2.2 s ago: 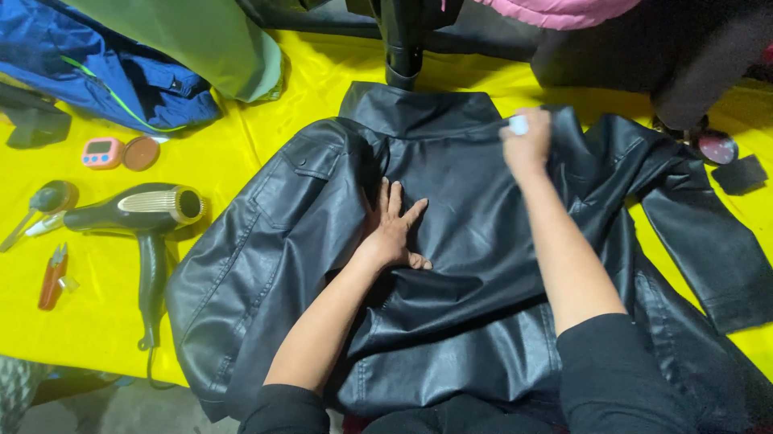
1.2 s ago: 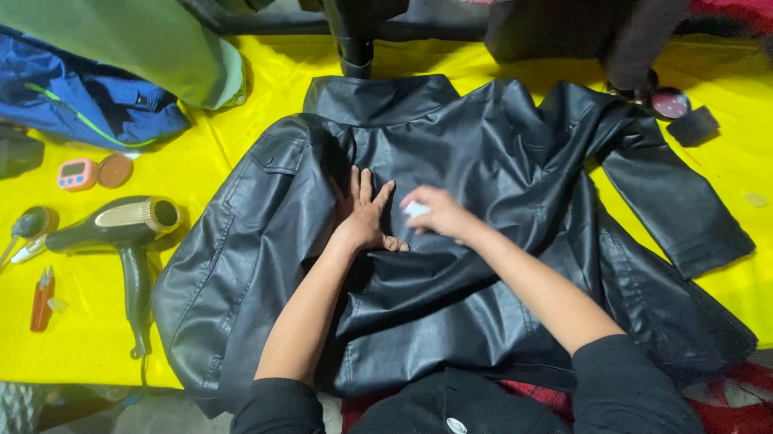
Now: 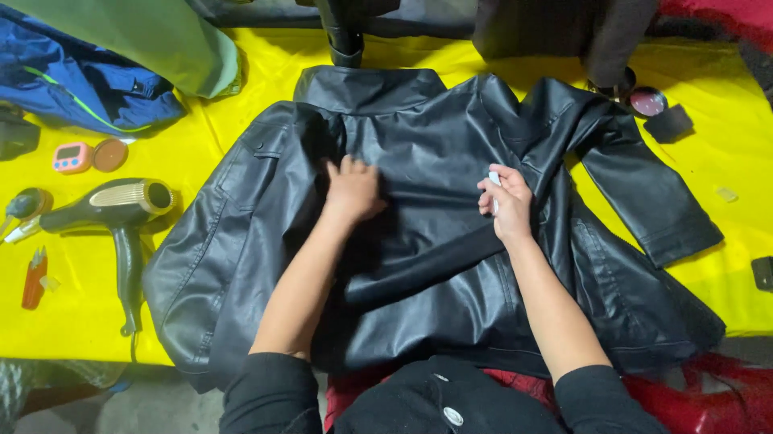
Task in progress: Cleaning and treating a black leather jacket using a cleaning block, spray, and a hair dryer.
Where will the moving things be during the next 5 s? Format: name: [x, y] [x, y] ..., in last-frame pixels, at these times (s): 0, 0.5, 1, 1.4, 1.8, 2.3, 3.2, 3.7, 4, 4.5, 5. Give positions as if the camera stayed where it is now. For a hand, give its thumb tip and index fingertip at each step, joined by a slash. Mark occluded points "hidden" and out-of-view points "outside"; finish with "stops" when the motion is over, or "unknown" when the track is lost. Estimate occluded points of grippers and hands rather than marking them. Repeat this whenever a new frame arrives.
small spray bottle with white cap: [495, 187] [496, 188] [487, 188] [493, 186] [595, 167] [605, 197] [689, 149] [661, 161] stops
small pink thread snips: hidden hidden hidden hidden hidden hidden hidden hidden hidden [725, 193] [426, 170]
left hand: [395, 210]/[380, 170] [421, 188]/[411, 154] [406, 243]/[385, 189] [413, 259]/[389, 189] [413, 260]/[391, 190] [410, 256]/[392, 186] [411, 258]/[392, 187] [412, 254]/[392, 184] [409, 257]/[390, 186] [413, 249]/[384, 187] [412, 248]/[380, 189]
right hand: [487, 180]/[493, 168] [491, 180]/[497, 167] [475, 186]/[485, 171] [476, 194]/[481, 176] [570, 177]/[589, 146] [598, 208]/[605, 186] [669, 158]/[688, 147] [686, 182]/[685, 182] [677, 204]/[664, 204] [717, 196]/[722, 202] [424, 176]/[418, 161]

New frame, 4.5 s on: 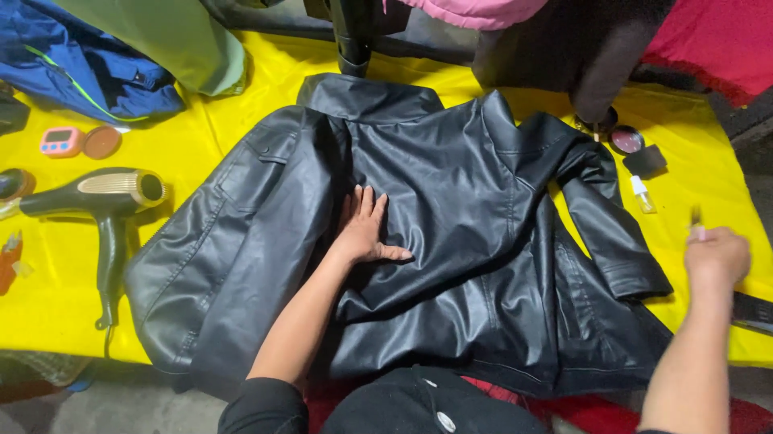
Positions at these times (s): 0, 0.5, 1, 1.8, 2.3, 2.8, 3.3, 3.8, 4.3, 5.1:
small pink thread snips: [697, 225] [426, 181] [422, 193] [475, 149] [532, 169] [531, 175] [512, 168] [498, 180] [510, 176] [505, 188]
left hand: [408, 256]/[383, 194] [407, 256]/[380, 196] [406, 257]/[379, 198] [397, 191]/[366, 155] [497, 200]/[478, 178] [500, 187]/[492, 183] [478, 166]/[480, 167] [477, 170]/[477, 168] [478, 171]/[480, 168] [477, 158]/[478, 156]
right hand: [690, 228]/[694, 234] [424, 187]/[419, 172] [424, 199]/[422, 184] [468, 159]/[467, 151] [509, 170]/[524, 155] [509, 181]/[521, 164] [497, 168]/[501, 157] [485, 172]/[489, 171] [490, 177]/[494, 174] [469, 204]/[497, 171]

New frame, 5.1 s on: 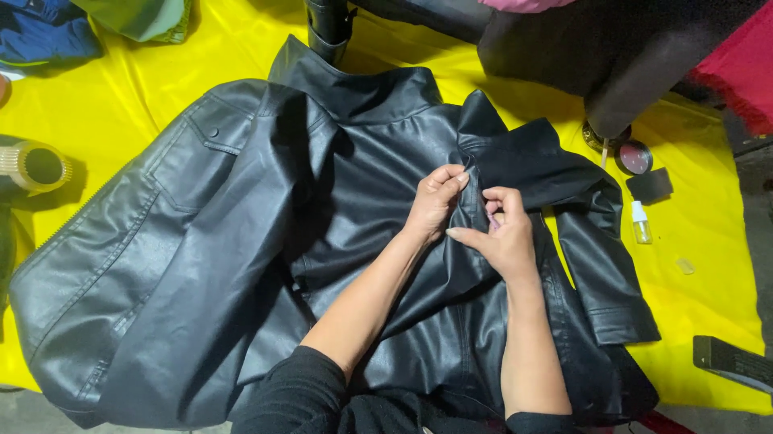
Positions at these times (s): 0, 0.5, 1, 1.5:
small pink thread snips: [495, 217] [500, 208] [516, 204] [517, 202]
left hand: [467, 174]/[468, 172] [473, 178]/[466, 179] [469, 193]/[463, 201] [469, 200]/[446, 204]
right hand: [452, 231]/[488, 194] [472, 211]/[486, 202] [486, 204]/[492, 195] [488, 202]/[487, 205]

